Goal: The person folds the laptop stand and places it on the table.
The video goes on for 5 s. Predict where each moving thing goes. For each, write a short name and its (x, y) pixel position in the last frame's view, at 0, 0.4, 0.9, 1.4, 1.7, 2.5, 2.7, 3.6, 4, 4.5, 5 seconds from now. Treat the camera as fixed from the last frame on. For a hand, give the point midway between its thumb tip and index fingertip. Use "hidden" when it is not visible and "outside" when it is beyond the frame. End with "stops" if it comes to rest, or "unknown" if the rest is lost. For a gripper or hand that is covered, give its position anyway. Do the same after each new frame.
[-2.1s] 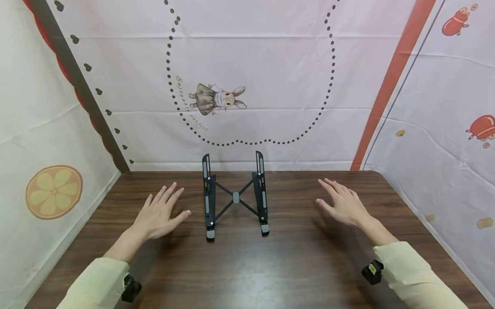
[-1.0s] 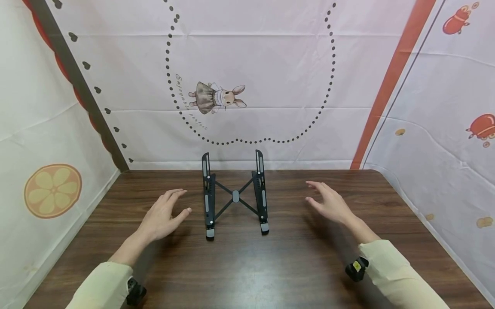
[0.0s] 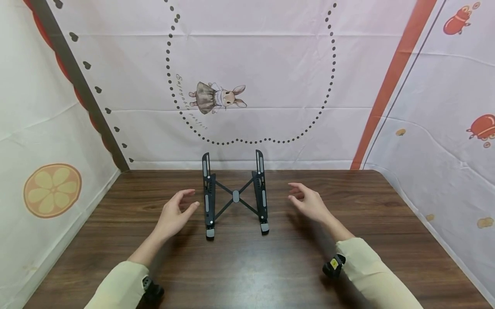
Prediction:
black folding laptop stand: (236, 197) (236, 197) (236, 197) (236, 197) (236, 196) (237, 196) (239, 195) (251, 193) (254, 194) stops
left hand: (193, 197) (196, 198) (199, 201) (202, 201) (203, 202) (204, 202) (207, 201) (219, 200) (222, 200) stops
right hand: (286, 191) (278, 193) (270, 195) (263, 197) (262, 197) (262, 197) (265, 197) (276, 196) (279, 196) stops

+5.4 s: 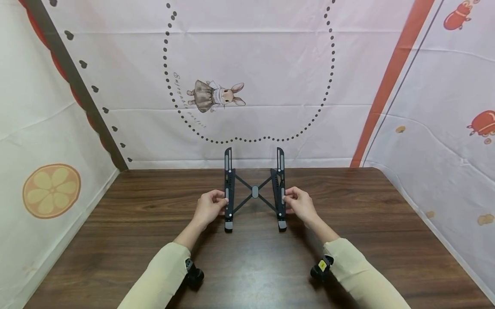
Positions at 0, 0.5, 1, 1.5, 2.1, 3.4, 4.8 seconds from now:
left hand: (224, 199) (224, 199) (225, 199) (225, 199) (228, 198) (233, 199) (236, 199)
right hand: (281, 197) (280, 196) (279, 197) (278, 196) (274, 196) (268, 196) (261, 197)

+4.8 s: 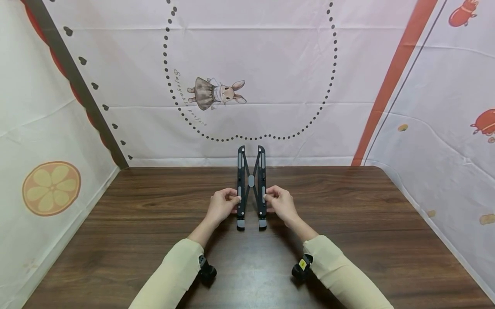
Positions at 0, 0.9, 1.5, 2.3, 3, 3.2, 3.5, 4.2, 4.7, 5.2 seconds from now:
left hand: (237, 197) (242, 197) (246, 197) (247, 197) (247, 197) (247, 198) (245, 201) (248, 214) (251, 219) (250, 218)

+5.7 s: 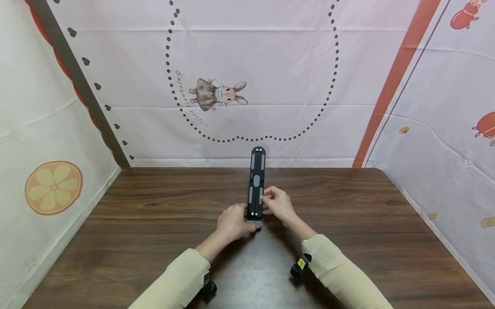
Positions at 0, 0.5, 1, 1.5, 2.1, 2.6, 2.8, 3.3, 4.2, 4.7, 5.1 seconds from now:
left hand: (249, 219) (252, 221) (249, 220) (241, 217) (233, 216) (227, 214) (226, 213) (225, 213) (222, 211) (222, 214) (221, 215)
right hand: (259, 197) (259, 197) (256, 198) (253, 198) (250, 197) (257, 189) (262, 180) (274, 165) stops

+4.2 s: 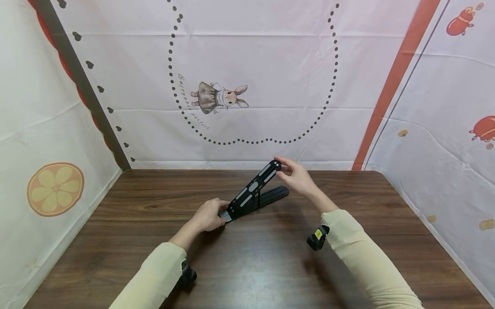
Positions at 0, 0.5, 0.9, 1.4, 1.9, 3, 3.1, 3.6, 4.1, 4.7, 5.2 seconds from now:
left hand: (223, 213) (222, 216) (222, 217) (220, 215) (219, 212) (215, 203) (215, 202) (214, 200) (214, 199) (221, 198) (227, 198)
right hand: (273, 165) (273, 165) (273, 165) (274, 166) (275, 168) (274, 171) (274, 172) stops

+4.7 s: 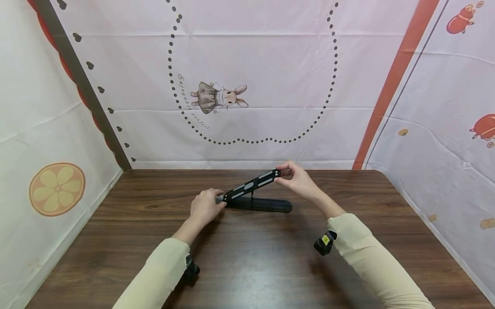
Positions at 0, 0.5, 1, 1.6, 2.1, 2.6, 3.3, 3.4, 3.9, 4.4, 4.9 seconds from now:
left hand: (221, 198) (227, 198) (227, 198) (227, 198) (227, 198) (227, 197) (228, 197) (228, 196) (229, 194) stops
right hand: (273, 175) (273, 175) (273, 174) (276, 179) (276, 196) (280, 205) (281, 207) (281, 207) (281, 210) (281, 215) (281, 218)

